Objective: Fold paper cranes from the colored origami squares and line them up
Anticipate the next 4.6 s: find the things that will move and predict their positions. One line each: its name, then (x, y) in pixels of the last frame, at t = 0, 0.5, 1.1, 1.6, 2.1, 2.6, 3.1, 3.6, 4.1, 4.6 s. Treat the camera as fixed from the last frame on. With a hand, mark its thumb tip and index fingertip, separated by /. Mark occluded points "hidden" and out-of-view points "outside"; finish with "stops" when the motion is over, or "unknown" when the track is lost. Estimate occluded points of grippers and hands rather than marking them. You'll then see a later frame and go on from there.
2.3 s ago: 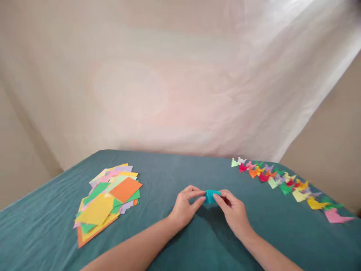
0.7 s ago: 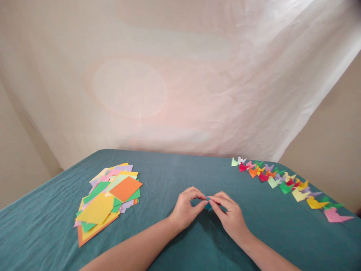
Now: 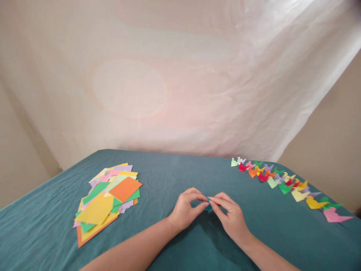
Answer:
left hand: (207, 203)/(209, 203) (209, 207)/(211, 207) (208, 204)/(206, 212) (207, 204)/(205, 199) (205, 200)/(207, 201) (203, 198)/(204, 199) (203, 198)/(205, 199) (203, 200)/(207, 200) (202, 203)/(211, 197) (202, 204)/(211, 197)
right hand: (213, 204)/(207, 199) (213, 201)/(209, 198) (215, 197)/(212, 197) (212, 200)/(209, 200) (209, 197)/(207, 196) (211, 201)/(206, 200) (212, 204)/(201, 203) stops

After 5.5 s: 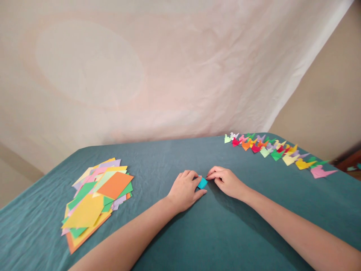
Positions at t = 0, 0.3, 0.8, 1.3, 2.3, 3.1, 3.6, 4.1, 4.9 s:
teal folded origami paper: (202, 183) (201, 181) (202, 182) (201, 182) (196, 180) (195, 181) stops
left hand: (207, 192)/(205, 179) (202, 188)/(203, 182) (199, 188)/(205, 183) (199, 188)/(202, 187) (194, 186)/(196, 188) (190, 184)/(196, 178) (189, 183)/(196, 178) (189, 191)/(190, 190) (191, 197)/(190, 190)
right hand: (217, 179)/(206, 182) (216, 182)/(205, 186) (215, 180)/(203, 180) (213, 183)/(200, 183) (203, 187)/(199, 186) stops

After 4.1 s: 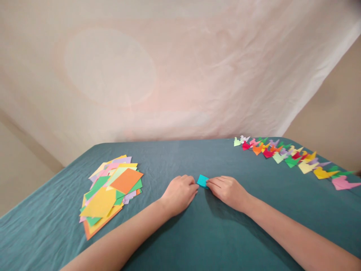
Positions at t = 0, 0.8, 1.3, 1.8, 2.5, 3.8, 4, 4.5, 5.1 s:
left hand: (197, 192)/(197, 191) (198, 197)/(198, 191) (197, 200)/(199, 190) (203, 199)/(205, 181) unknown

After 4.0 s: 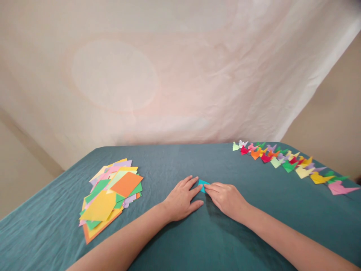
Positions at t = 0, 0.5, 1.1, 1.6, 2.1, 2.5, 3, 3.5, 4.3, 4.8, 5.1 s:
right hand: (211, 195)/(204, 192) (212, 194)/(203, 191) (211, 193)/(201, 187) (211, 192)/(201, 189) (212, 192)/(202, 190) (215, 194)/(204, 192) (223, 196)/(206, 195) (227, 188)/(206, 184) (215, 195)/(204, 191) (208, 194)/(205, 191) (208, 192)/(205, 191)

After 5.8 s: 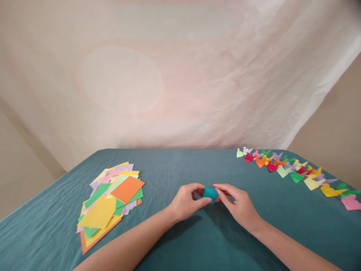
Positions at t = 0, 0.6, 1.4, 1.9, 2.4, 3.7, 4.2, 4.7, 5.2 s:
teal folded origami paper: (210, 194) (209, 200) (209, 201) (211, 202) (209, 201) (209, 202) (212, 204) (210, 197) (209, 198)
left hand: (210, 202)/(208, 190) (207, 198)/(210, 200) (210, 204)/(209, 207) (210, 204)/(212, 206) (209, 204)/(209, 207) (206, 204)/(213, 203) (206, 204)/(214, 203) (205, 199)/(210, 197) (205, 202)/(208, 204)
right hand: (220, 194)/(213, 189) (213, 199)/(211, 199) (216, 200)/(212, 201) (218, 200)/(215, 204) (215, 201)/(213, 202) (215, 203)/(213, 205) (218, 199)/(215, 207) (219, 198)/(216, 200) (215, 203)/(214, 208)

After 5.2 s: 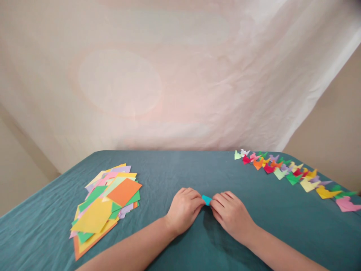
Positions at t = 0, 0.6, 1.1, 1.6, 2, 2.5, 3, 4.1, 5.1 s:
left hand: (203, 204)/(207, 206) (203, 208)/(205, 207) (203, 208)/(205, 206) (203, 207)/(205, 207) (203, 207)/(205, 207) (202, 206)/(204, 206) (202, 206)/(206, 206) (201, 214)/(208, 207) (200, 215)/(206, 205)

